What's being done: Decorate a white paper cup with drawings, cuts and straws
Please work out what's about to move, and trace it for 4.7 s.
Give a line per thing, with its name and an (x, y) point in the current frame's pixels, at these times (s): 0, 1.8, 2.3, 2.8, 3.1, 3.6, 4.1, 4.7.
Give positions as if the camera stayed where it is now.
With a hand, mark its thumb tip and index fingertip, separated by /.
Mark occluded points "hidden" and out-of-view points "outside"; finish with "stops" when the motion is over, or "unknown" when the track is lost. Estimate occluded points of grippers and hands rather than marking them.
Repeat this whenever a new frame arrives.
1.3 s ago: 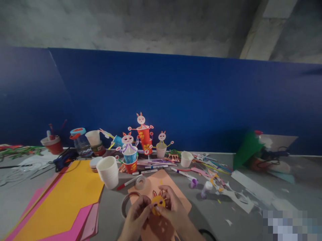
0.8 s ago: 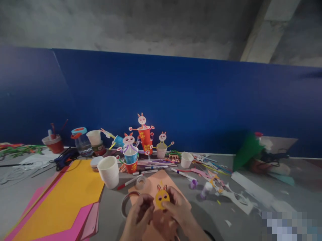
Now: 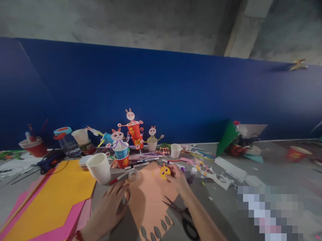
white paper cup: (98, 164) (98, 164) (99, 164) (91, 160) (84, 156) (153, 193) (142, 197) (139, 194)
left hand: (120, 203)/(129, 187) (149, 232)/(155, 201) (97, 167)/(99, 165) unknown
right hand: (167, 175)/(167, 169) (169, 183)/(164, 179) (168, 202)/(163, 206) (167, 205)/(164, 210) (167, 206)/(163, 211) (146, 212)/(148, 191) (167, 230)/(162, 202) (183, 200)/(171, 192)

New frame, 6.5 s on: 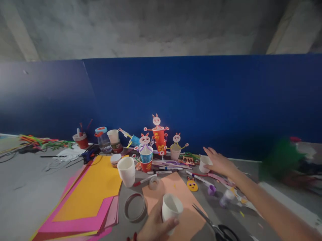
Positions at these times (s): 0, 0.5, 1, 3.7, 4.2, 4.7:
white paper cup: (172, 212) (171, 209) (186, 207) (178, 194) (178, 194) (176, 197)
white marker pen: hidden hidden hidden (146, 196) (169, 195) (194, 194)
left hand: (178, 218)/(175, 207) (171, 212)/(178, 200) (185, 230)/(182, 202) (151, 207)/(153, 194) (178, 197)/(175, 187) (174, 207)/(170, 185)

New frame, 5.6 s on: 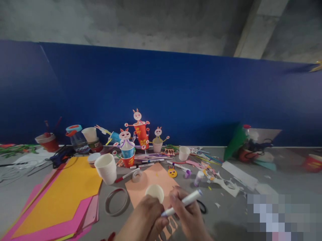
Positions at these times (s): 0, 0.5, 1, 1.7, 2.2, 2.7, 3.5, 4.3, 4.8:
white paper cup: (154, 195) (170, 190) (177, 187) (148, 186) (149, 189) stops
white marker pen: (182, 203) (212, 183) (206, 186) (172, 184) (166, 186) (162, 200) (165, 195) (160, 201) (160, 203)
left hand: (170, 219)/(167, 225) (145, 174)/(147, 177) (180, 197)/(177, 178) (145, 178)/(150, 178) (146, 179)/(151, 183) (146, 178)/(152, 187) (145, 178)/(153, 185) stops
right hand: (169, 193)/(173, 211) (206, 169)/(203, 183) (192, 179)/(191, 177) (169, 186)/(162, 178) (167, 190)/(157, 185) (164, 198)/(156, 194) (165, 196)/(157, 192) (163, 199)/(155, 196) (164, 197)/(157, 194)

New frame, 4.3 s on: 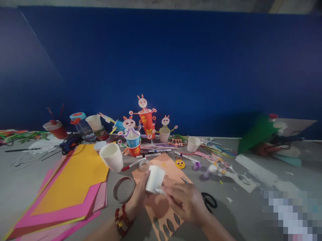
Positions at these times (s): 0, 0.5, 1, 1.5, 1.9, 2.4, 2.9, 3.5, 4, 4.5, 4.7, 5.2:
white marker pen: (167, 194) (167, 196) (174, 182) (176, 179) (175, 184) (173, 186) (165, 196) (170, 189) (162, 203) (166, 195) (169, 191) (171, 189)
right hand: (170, 193)/(162, 189) (171, 190)/(164, 187) (173, 185)/(166, 181) (175, 182)/(167, 178) (175, 184)/(168, 180) (174, 184)/(166, 180) (170, 193)/(162, 189) (171, 191)/(163, 187) (167, 202)/(158, 198) (168, 199)/(160, 194) (169, 196)/(161, 191) (170, 192)/(163, 187)

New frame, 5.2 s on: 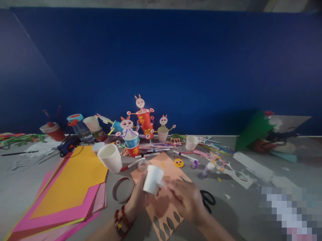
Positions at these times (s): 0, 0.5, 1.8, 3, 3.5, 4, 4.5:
white marker pen: (170, 188) (172, 179) (167, 192) (167, 193) (171, 185) (171, 186) (170, 189)
right hand: (169, 191)/(162, 186) (171, 185)/(164, 180) (170, 193)/(160, 190) (169, 197)/(159, 192) (173, 185)/(164, 180) (173, 184)/(165, 179) (172, 186)/(164, 181)

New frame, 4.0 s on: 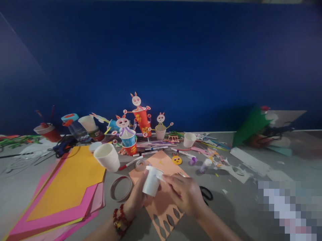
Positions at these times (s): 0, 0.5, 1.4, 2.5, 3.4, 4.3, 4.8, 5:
white marker pen: (169, 183) (167, 186) (171, 178) (164, 191) (164, 192) (153, 210) (165, 188) (155, 200)
right hand: (170, 182)/(162, 176) (170, 184)/(162, 179) (170, 181)/(163, 176) (167, 192)/(158, 187) (165, 197)/(157, 193) (161, 208)/(151, 206) (167, 193)/(157, 188) (164, 202)/(153, 199)

